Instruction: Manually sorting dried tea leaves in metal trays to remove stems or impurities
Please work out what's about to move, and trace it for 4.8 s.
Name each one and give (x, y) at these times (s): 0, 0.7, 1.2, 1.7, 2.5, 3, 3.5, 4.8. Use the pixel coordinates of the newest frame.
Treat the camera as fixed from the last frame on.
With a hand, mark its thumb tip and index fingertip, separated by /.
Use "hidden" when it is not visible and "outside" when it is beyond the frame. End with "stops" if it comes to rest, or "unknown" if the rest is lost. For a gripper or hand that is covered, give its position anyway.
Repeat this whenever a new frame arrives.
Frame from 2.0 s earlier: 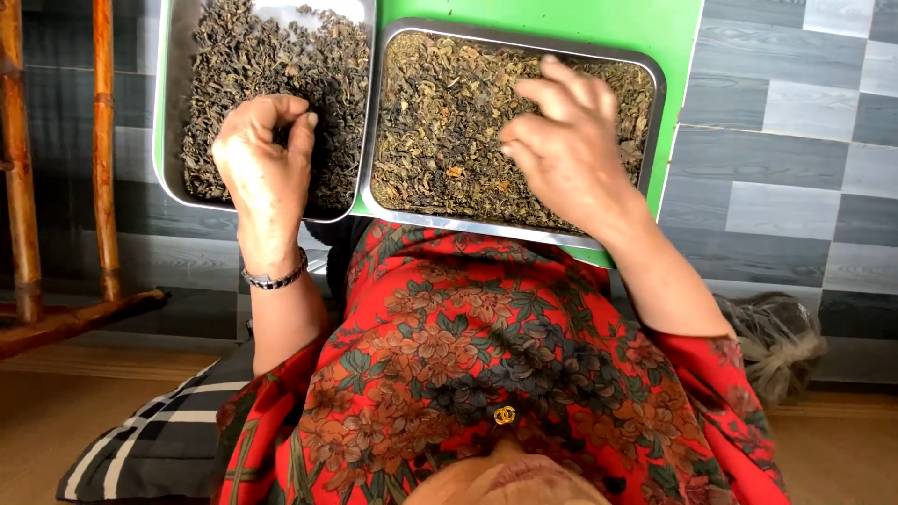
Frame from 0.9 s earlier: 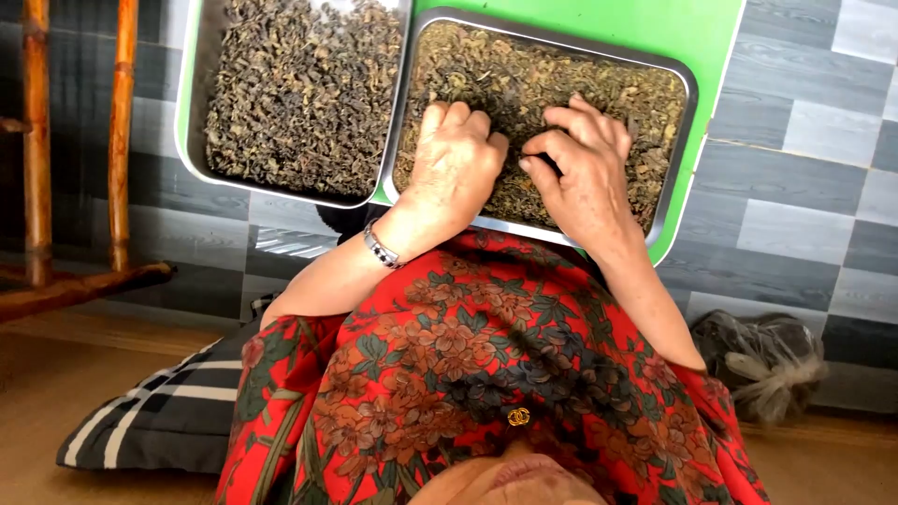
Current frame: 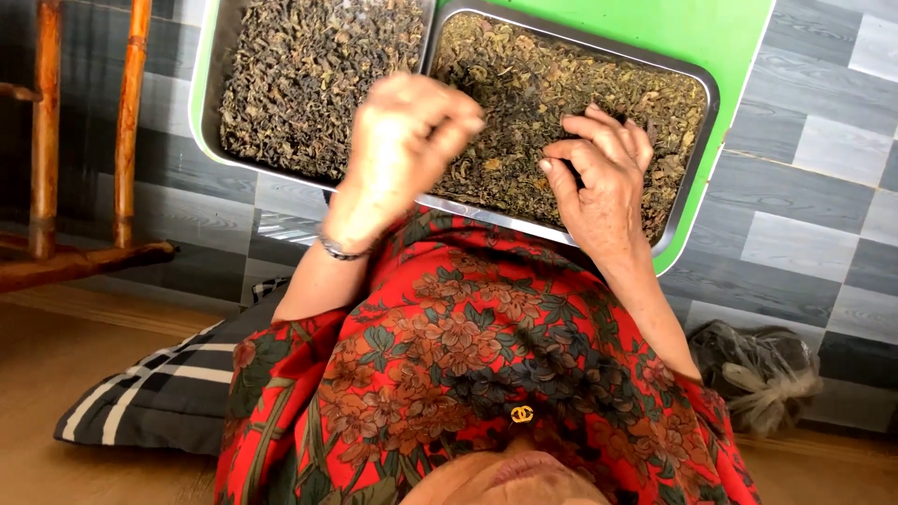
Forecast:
left hand: (482, 119)/(476, 116) (328, 94)/(327, 66) (311, 82)/(315, 80) (411, 78)/(386, 64) (378, 49)/(396, 58) (381, 55)/(387, 63) (377, 41)/(383, 54) (502, 139)/(509, 142)
right hand: (543, 158)/(549, 152) (542, 159)/(548, 155) (541, 159)/(546, 157) (544, 162)/(549, 158) (547, 160)/(551, 156) (545, 160)/(551, 156) (546, 160)/(550, 156) (584, 142)/(588, 136)

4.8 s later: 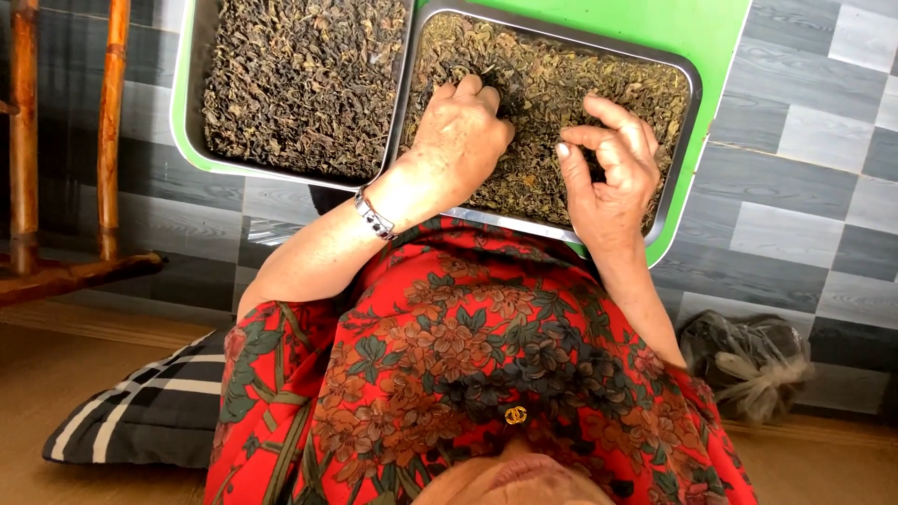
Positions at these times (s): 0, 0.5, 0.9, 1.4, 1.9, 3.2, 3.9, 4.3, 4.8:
left hand: (484, 138)/(492, 141) (513, 123)/(512, 131) (496, 115)/(508, 111) (320, 50)/(319, 15) (387, 84)/(385, 54) (439, 110)/(427, 112) (357, 78)/(353, 78) (503, 153)/(507, 144) (488, 137)/(486, 139)
right hand: (565, 139)/(568, 133) (560, 139)/(563, 135) (557, 141)/(561, 137) (509, 164)/(509, 161) (506, 144)/(505, 145) (489, 161)/(492, 145) (576, 143)/(582, 145) (594, 148)/(595, 143) (598, 148)/(603, 143)

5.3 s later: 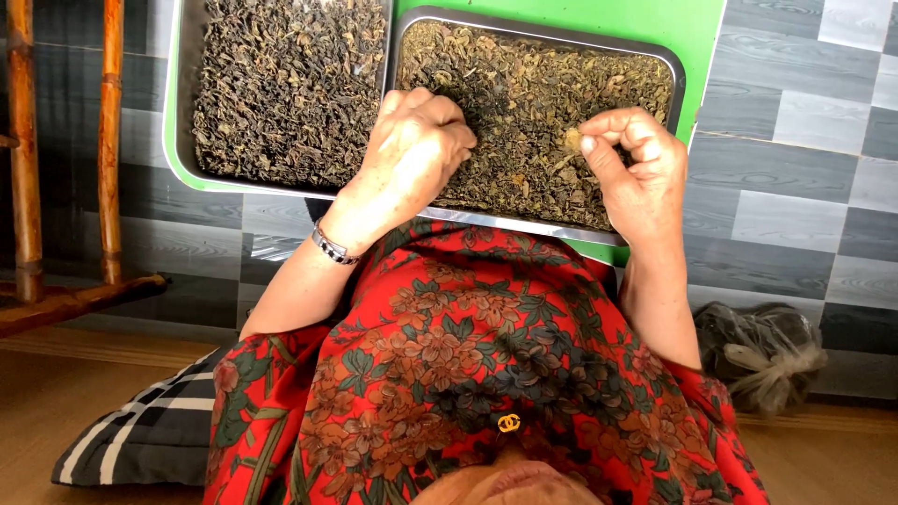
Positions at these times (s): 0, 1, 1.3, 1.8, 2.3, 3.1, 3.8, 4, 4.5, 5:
left hand: (467, 143)/(469, 139) (493, 193)/(488, 179) (501, 162)/(490, 167) (469, 137)/(491, 128) (403, 115)/(417, 91) (372, 107)/(373, 82) (473, 171)/(466, 145) (469, 158)/(460, 157) (465, 147)/(469, 145) (339, 112)/(327, 123)
right hand: (585, 133)/(588, 132) (538, 151)/(541, 149) (535, 154)/(536, 152) (534, 159)/(534, 152) (515, 166)/(520, 156) (476, 168)/(486, 165) (483, 168)/(494, 157) (494, 160)/(501, 159) (515, 145)/(502, 141) (516, 144)/(511, 139)

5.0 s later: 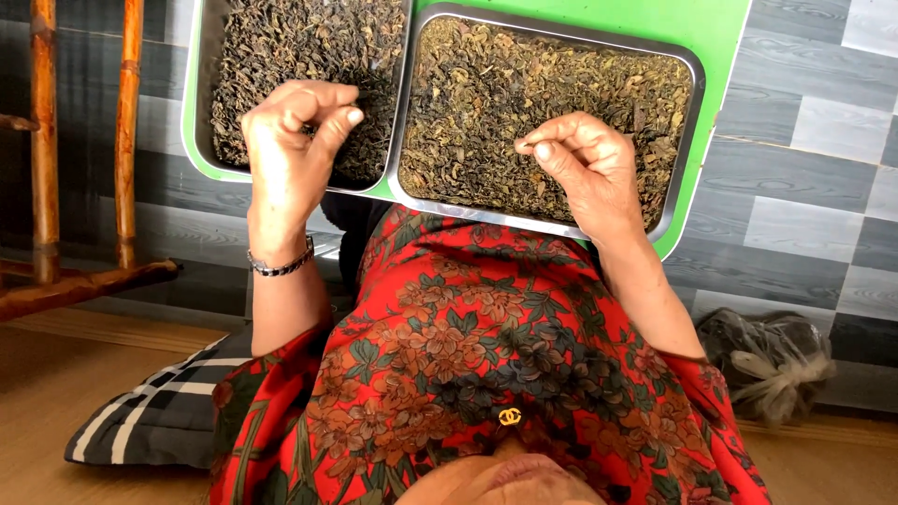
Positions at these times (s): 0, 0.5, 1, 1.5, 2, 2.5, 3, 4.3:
left hand: (359, 107)/(347, 117) (293, 95)/(288, 69) (371, 120)/(371, 108) (435, 146)/(439, 134) (468, 164)/(474, 144) (480, 158)/(480, 154) (486, 134)/(490, 130) (343, 87)/(333, 51)
right hand: (536, 144)/(531, 139) (438, 126)/(433, 130) (498, 114)/(501, 122) (500, 168)/(502, 165) (519, 149)/(514, 144) (528, 165)/(528, 152) (524, 165)/(526, 152) (507, 170)/(509, 169)

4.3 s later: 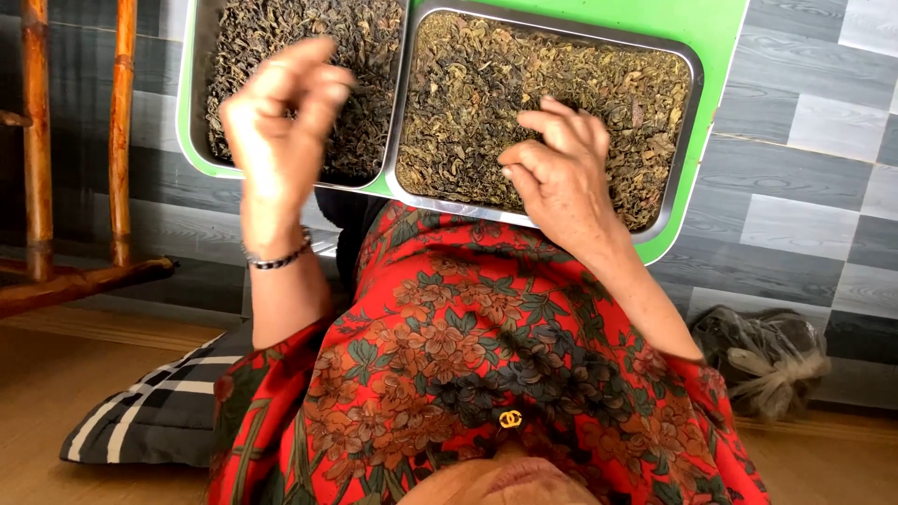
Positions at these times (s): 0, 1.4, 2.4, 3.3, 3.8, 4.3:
left hand: (339, 82)/(329, 45) (406, 121)/(391, 100) (473, 174)/(466, 180) (461, 143)/(447, 158) (428, 140)/(405, 158) (350, 97)/(349, 104)
right hand: (506, 166)/(507, 165) (473, 171)/(476, 158) (523, 146)/(518, 149) (405, 63)/(413, 83) (371, 82)/(356, 79) (518, 169)/(521, 164)

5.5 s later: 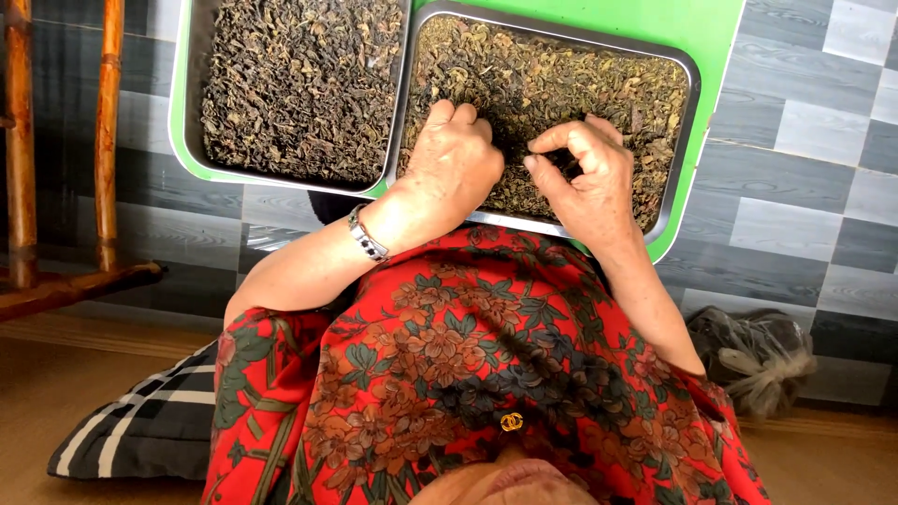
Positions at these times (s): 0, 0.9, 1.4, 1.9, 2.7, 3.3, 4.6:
left hand: (477, 157)/(477, 164) (476, 175)/(469, 185) (452, 144)/(462, 157) (331, 97)/(327, 100) (317, 94)/(318, 85) (304, 97)/(304, 78) (452, 135)/(460, 114)
right hand: (530, 154)/(538, 148) (412, 60)/(400, 64) (503, 136)/(511, 137) (500, 177)/(502, 179) (499, 139)/(495, 147) (473, 86)/(474, 71) (515, 150)/(508, 147)

